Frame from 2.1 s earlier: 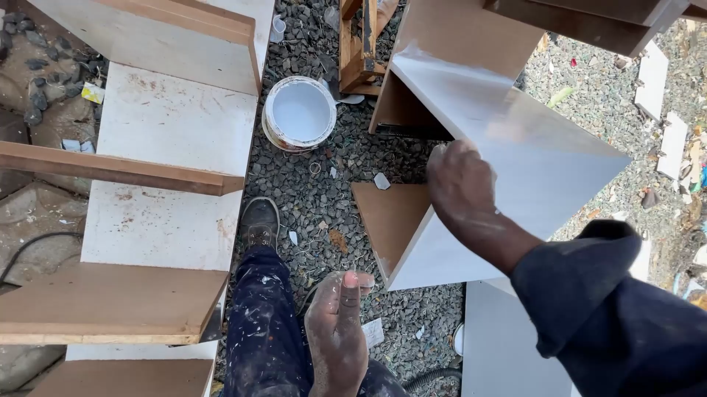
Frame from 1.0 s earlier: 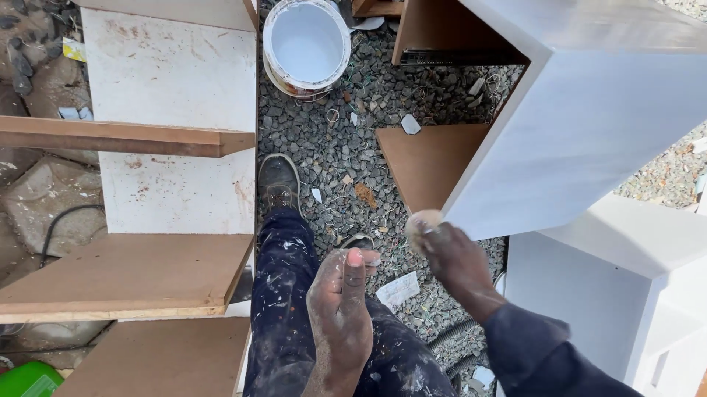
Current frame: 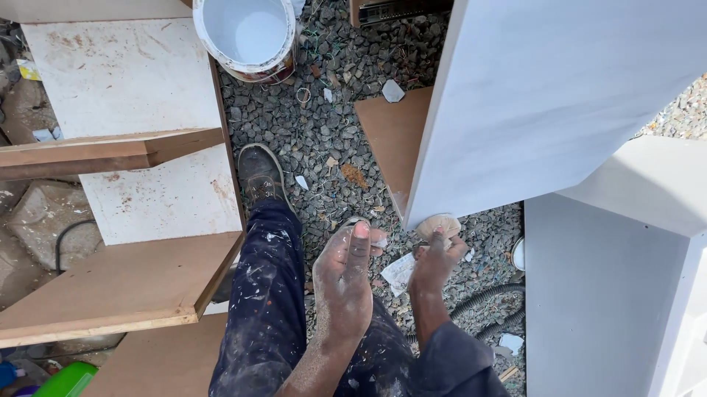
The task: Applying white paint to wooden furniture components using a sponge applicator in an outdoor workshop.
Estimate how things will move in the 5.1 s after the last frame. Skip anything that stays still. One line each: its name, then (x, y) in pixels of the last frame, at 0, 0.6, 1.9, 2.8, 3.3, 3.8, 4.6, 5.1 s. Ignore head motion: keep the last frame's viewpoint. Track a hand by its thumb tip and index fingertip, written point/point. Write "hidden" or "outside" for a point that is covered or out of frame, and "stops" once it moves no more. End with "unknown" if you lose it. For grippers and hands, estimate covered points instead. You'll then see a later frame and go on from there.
cloth-wrapped sponge applicator: (437, 227) (458, 229) (222, 47) (231, 13) (232, 24) (234, 34) outside outside
left hand: (356, 230)/(386, 239) (432, 235)/(439, 250) (16, 34)/(117, 74) (204, 10)/(231, 31) (203, 17)/(232, 41) (192, 29)/(215, 40) (138, 20)/(170, 29) outside
right hand: (438, 232)/(447, 232) (468, 235)/(467, 231) (229, 32)/(237, 25) (233, 15)/(238, 24) (234, 18)/(237, 11) (246, 26)/(237, 28) outside outside

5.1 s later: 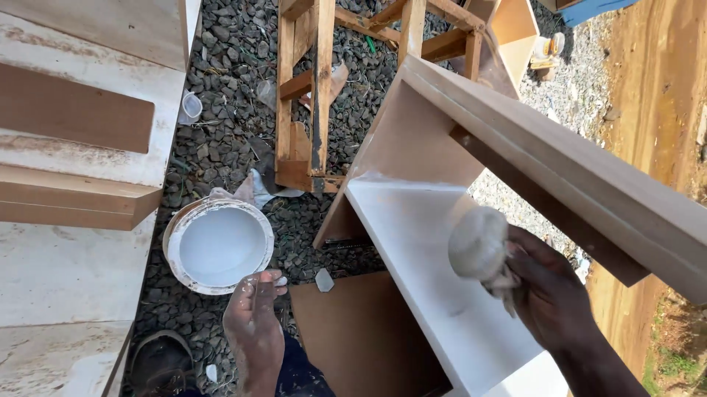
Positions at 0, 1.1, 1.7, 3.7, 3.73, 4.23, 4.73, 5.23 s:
cloth-wrapped sponge applicator: (478, 244) (476, 172) (477, 180) (390, 160) (393, 159) (482, 165) (330, 164) (220, 260)
left hand: (262, 273)/(278, 274) (323, 225)/(335, 228) (326, 215)/(337, 222) (333, 213)/(346, 216) (332, 212)/(345, 216) (342, 210)/(354, 217) (312, 288)/(326, 291) (209, 305)/(236, 301)
right hand: (509, 250)/(489, 237) (474, 172)/(479, 171) (483, 187)/(479, 187) (392, 162)/(386, 165) (398, 166)/(392, 165) (482, 159)/(487, 161) (325, 159)/(332, 166) (227, 266)/(231, 248)

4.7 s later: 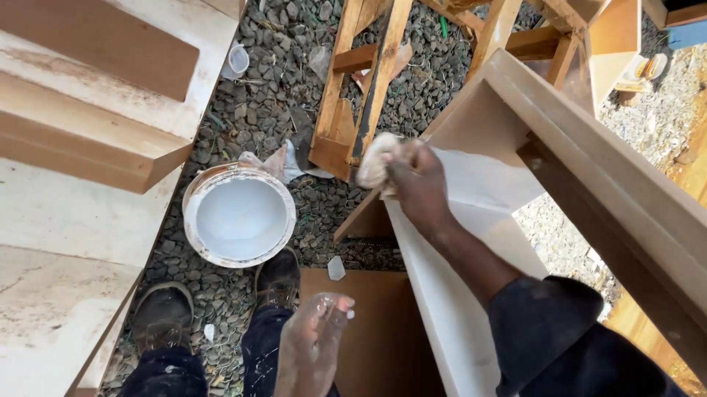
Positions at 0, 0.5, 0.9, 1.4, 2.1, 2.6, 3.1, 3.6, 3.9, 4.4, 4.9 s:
cloth-wrapped sponge applicator: (378, 162) (239, 236) (227, 206) (230, 209) (252, 219) (341, 244) (501, 119) (526, 127) (520, 128) (469, 135) (471, 132)
left hand: (330, 299)/(343, 301) (217, 291)/(246, 289) (193, 305)/(227, 304) (178, 306)/(213, 304) (184, 301)/(216, 297) (218, 279)/(243, 279) (250, 271)/(276, 275) (334, 279)/(358, 276) (363, 297)/(386, 270) (370, 283)/(387, 257) (416, 267)/(413, 236)
right hand: (374, 155)/(379, 164) (245, 244)/(251, 225) (231, 210)/(235, 206) (244, 203)/(236, 209) (257, 208)/(249, 214) (387, 251)/(368, 234) (520, 134)/(526, 120) (551, 137)/(539, 113) (514, 144)/(517, 118) (490, 152)/(486, 138) (475, 158)/(475, 157)

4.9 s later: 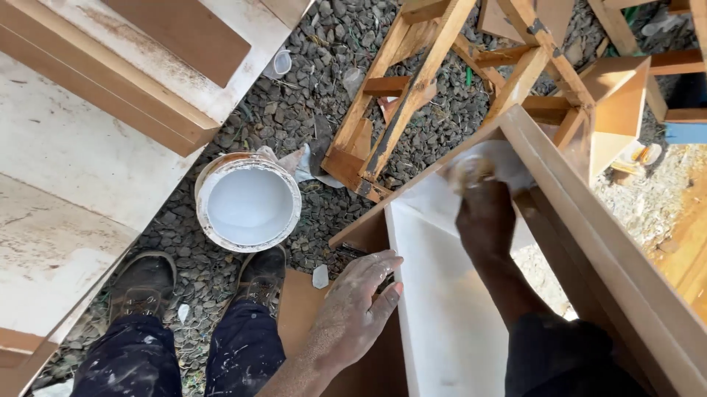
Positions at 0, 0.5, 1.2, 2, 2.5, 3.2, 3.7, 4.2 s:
cloth-wrapped sponge applicator: (472, 173) (500, 189) (425, 180) (411, 175) (410, 173) (502, 190) (458, 185) (427, 191)
left hand: (403, 276)/(404, 251) (418, 237)/(404, 209) (391, 199)/(381, 188) (349, 185)/(354, 180) (344, 187)/(353, 179) (366, 197)/(368, 192) (364, 201)/(369, 191) (360, 209)/(366, 202)
right hand: (471, 197)/(472, 196) (501, 206)/(509, 181) (412, 205)/(410, 202) (407, 188)/(409, 191) (432, 173)/(426, 169) (506, 201)/(509, 185) (455, 198)/(447, 184) (444, 194)/(441, 184)

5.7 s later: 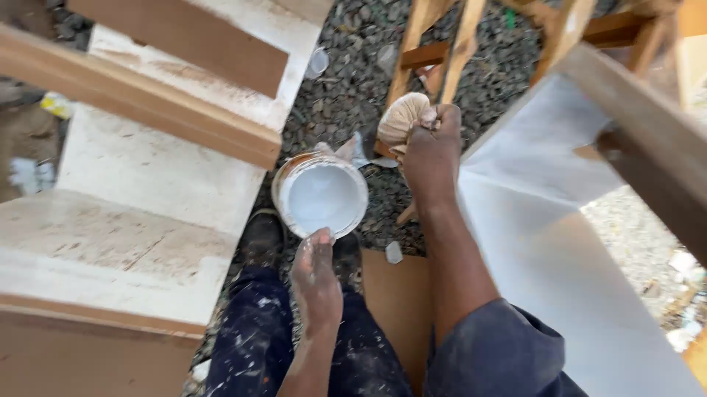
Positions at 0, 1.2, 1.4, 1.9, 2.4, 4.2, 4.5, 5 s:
cloth-wrapped sponge applicator: (404, 120) (328, 180) (327, 180) (319, 197) (332, 199) (603, 343) (588, 187) (552, 164)
left hand: (325, 233)/(331, 225) (317, 235)/(316, 227) (314, 234)/(313, 227) (302, 230)/(301, 224) (287, 233)/(291, 226) (468, 203)/(477, 200) (493, 207)/(502, 208) (494, 196)/(501, 196)
right hand: (421, 135)/(421, 132) (325, 187)/(327, 190) (325, 189)/(327, 190) (335, 193)/(329, 192) (335, 191)/(329, 192) (646, 297)/(622, 276) (597, 192)/(587, 184) (555, 182)/(559, 170)

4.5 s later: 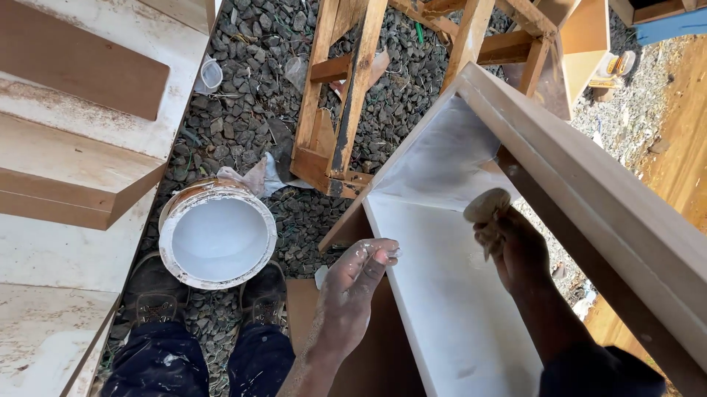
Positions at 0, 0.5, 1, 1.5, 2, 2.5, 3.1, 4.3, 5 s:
cloth-wrapped sponge applicator: (486, 207) (455, 184) (511, 196) (525, 191) (420, 176) (506, 202) (443, 187) (422, 175) (343, 159)
left hand: (383, 251)/(399, 245) (385, 235)/(399, 229) (408, 228)/(420, 222) (426, 231)/(419, 201) (399, 223)/(385, 195) (394, 223)/(384, 199) (382, 221)/(370, 196) (383, 223)/(372, 197) (351, 230)/(345, 194)
right hand: (494, 213)/(486, 205) (460, 201)/(461, 190) (501, 207)/(497, 199) (518, 196)/(522, 197) (416, 194)/(416, 190) (514, 217)/(507, 219) (441, 188)/(443, 199) (422, 199)/(422, 196) (358, 185)/(355, 177)

